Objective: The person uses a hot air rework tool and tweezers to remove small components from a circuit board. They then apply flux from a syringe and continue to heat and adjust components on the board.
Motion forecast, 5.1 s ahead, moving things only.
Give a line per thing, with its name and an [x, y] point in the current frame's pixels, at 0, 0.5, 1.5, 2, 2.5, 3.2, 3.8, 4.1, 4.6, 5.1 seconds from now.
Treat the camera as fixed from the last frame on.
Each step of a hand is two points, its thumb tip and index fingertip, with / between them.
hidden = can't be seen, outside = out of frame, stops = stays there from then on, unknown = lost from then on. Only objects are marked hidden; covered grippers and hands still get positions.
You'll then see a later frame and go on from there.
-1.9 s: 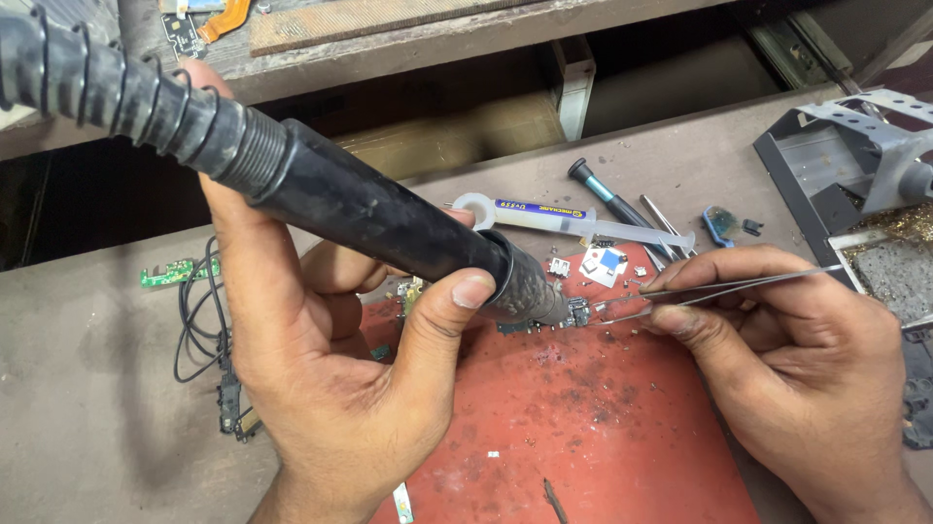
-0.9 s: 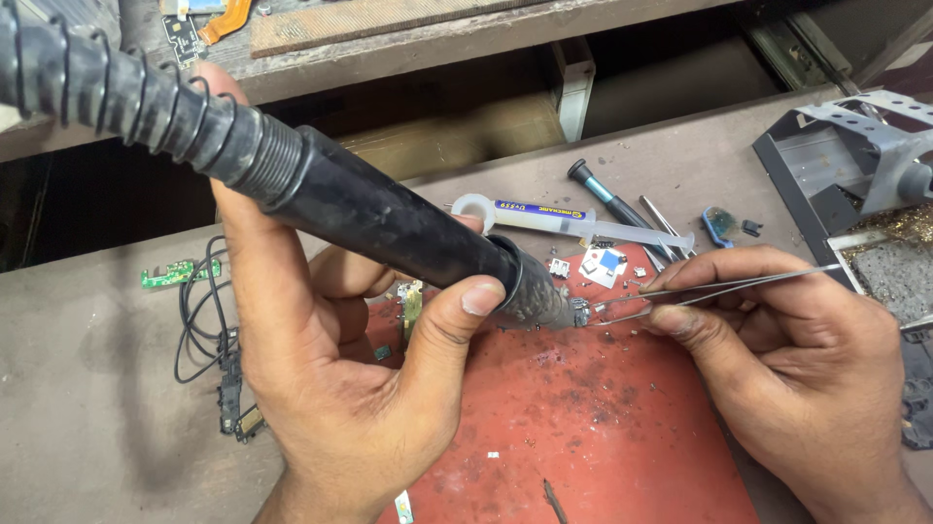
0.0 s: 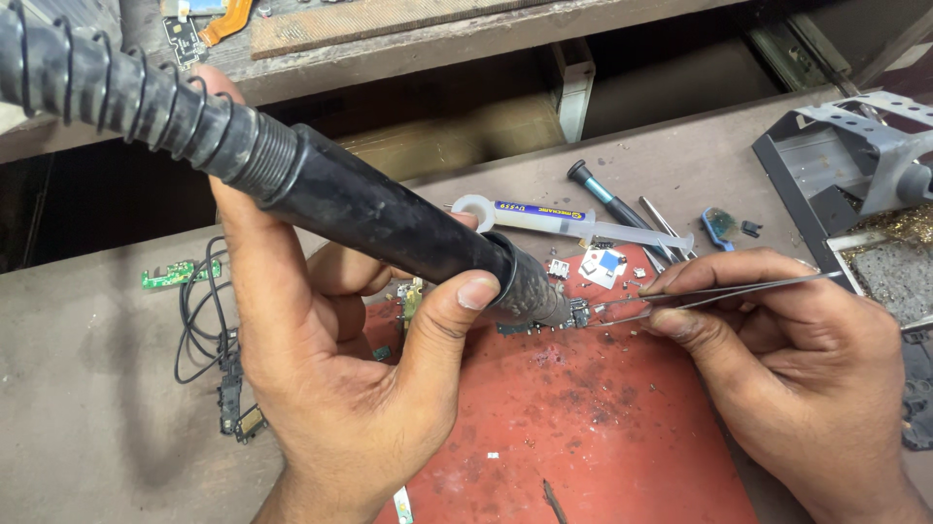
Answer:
black hot air rework handpiece: [389, 224] [391, 225] [357, 213] [351, 210] [351, 215] [347, 213] [349, 218] [362, 216] [366, 213] [379, 220]
silver fine-tip tweezers: [722, 293] [722, 290] [767, 245] [677, 287] [670, 348] stops
flux paste syringe: [576, 224] [576, 224] [576, 224] [576, 224] [580, 226] [743, 178] [829, 153] [837, 136] [847, 132] [735, 210]
left hand: [475, 264]/[216, 120] [478, 266]/[218, 122] [455, 254]/[147, 122] [450, 249]/[138, 127] [452, 244]/[141, 115] [450, 241]/[131, 125] [461, 248]/[136, 119] [465, 246]/[149, 103] [460, 254]/[163, 125] [469, 261]/[183, 130]
right hand: [673, 309]/[674, 283] [670, 309]/[674, 282] [729, 269]/[746, 208] [683, 299]/[695, 273] [663, 248]/[644, 218] unknown

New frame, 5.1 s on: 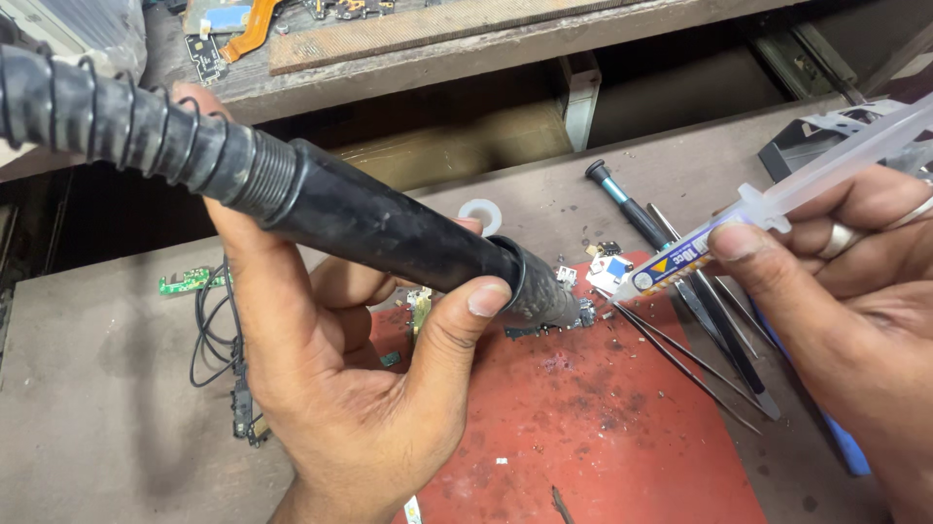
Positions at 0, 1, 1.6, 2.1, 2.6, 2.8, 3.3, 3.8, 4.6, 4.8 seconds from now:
flux paste syringe: [744, 221] [728, 243] [732, 249] [714, 261] [704, 282] [704, 289] [700, 293] [701, 304] [829, 155] [807, 153]
left hand: [479, 273]/[203, 146] [482, 276]/[221, 147] [481, 277]/[224, 148] [471, 271]/[225, 149] [476, 272]/[214, 148] [476, 272]/[218, 148] [477, 274]/[215, 148] [476, 274]/[214, 148] [477, 278]/[219, 147] [477, 277]/[225, 145]
right hand: [728, 223]/[737, 217] [718, 247]/[730, 230] [727, 255]/[738, 229] [708, 274]/[723, 243] [682, 302]/[715, 266] [681, 309]/[721, 271] [677, 312]/[719, 274] [683, 317]/[725, 273] [852, 182]/[850, 148] [821, 166]/[836, 123]

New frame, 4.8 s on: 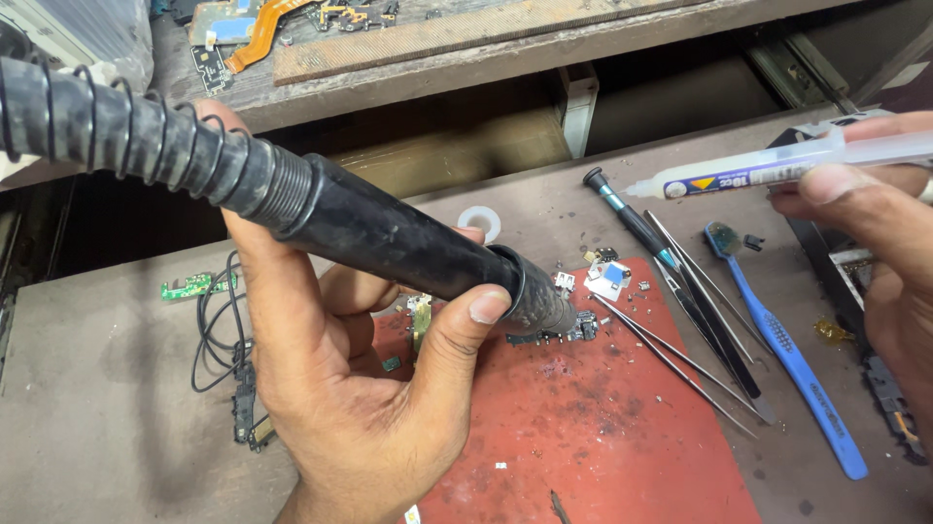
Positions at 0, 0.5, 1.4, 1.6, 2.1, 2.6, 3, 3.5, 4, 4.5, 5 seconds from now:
silver fine-tip tweezers: [681, 364] [681, 364] [681, 364] [681, 364] [681, 364] [664, 347] [737, 293] [852, 209] [782, 240] [736, 251] [720, 274]
flux paste syringe: [809, 160] [738, 203] [638, 217] [641, 228] stops
left hand: [482, 284]/[233, 153] [484, 280]/[224, 153] [483, 281]/[231, 154] [481, 281]/[229, 156] [492, 283]/[210, 154] [492, 287]/[218, 152] [484, 285]/[219, 163] [483, 283]/[218, 157] [487, 283]/[222, 153] [487, 286]/[226, 158] [490, 292]/[243, 159]
right hand: [822, 174]/[838, 131] [736, 219]/[798, 215] [687, 221]/[679, 192] [719, 208]/[705, 180] [707, 312]/[707, 291] [666, 371]/[680, 352] [746, 274]/[741, 265] [867, 204]/[849, 191] [758, 238]/[757, 219] [697, 275]/[684, 250] [695, 302]/[688, 269]

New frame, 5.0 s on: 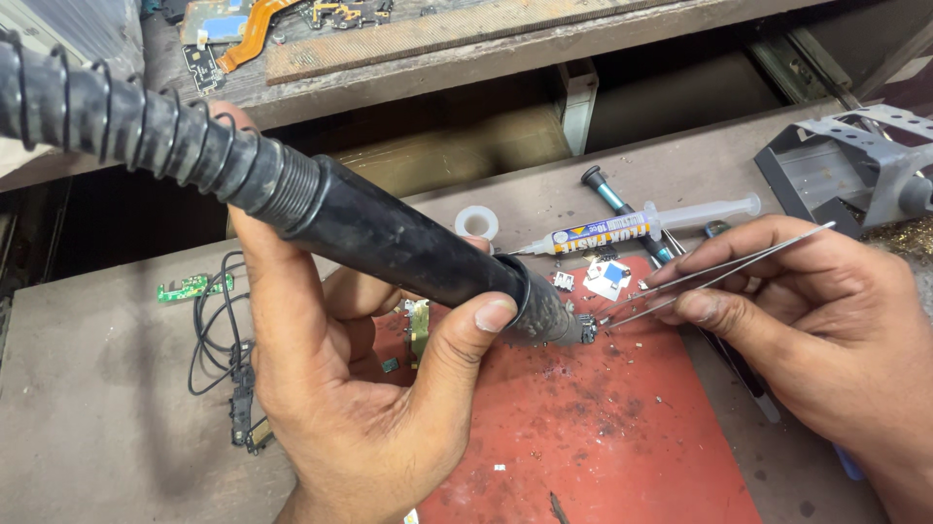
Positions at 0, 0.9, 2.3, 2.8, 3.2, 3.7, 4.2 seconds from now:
black hot air rework handpiece: [405, 246] [404, 244] [399, 240] [402, 240] [401, 239] [396, 239] [387, 235]
silver fine-tip tweezers: [722, 269] [731, 299] [725, 306] [727, 306] [726, 326] [740, 296] [715, 241]
left hand: [491, 289]/[239, 156] [491, 285]/[251, 158] [484, 284]/[235, 154] [486, 284]/[239, 155] [485, 285]/[238, 158] [482, 279]/[225, 153] [475, 271]/[204, 153]
right hand: [696, 298]/[688, 265] [696, 326]/[683, 284] [698, 336]/[680, 293] [699, 334]/[686, 293] [692, 349]/[682, 315] [702, 313]/[692, 283] [695, 266]/[692, 229]

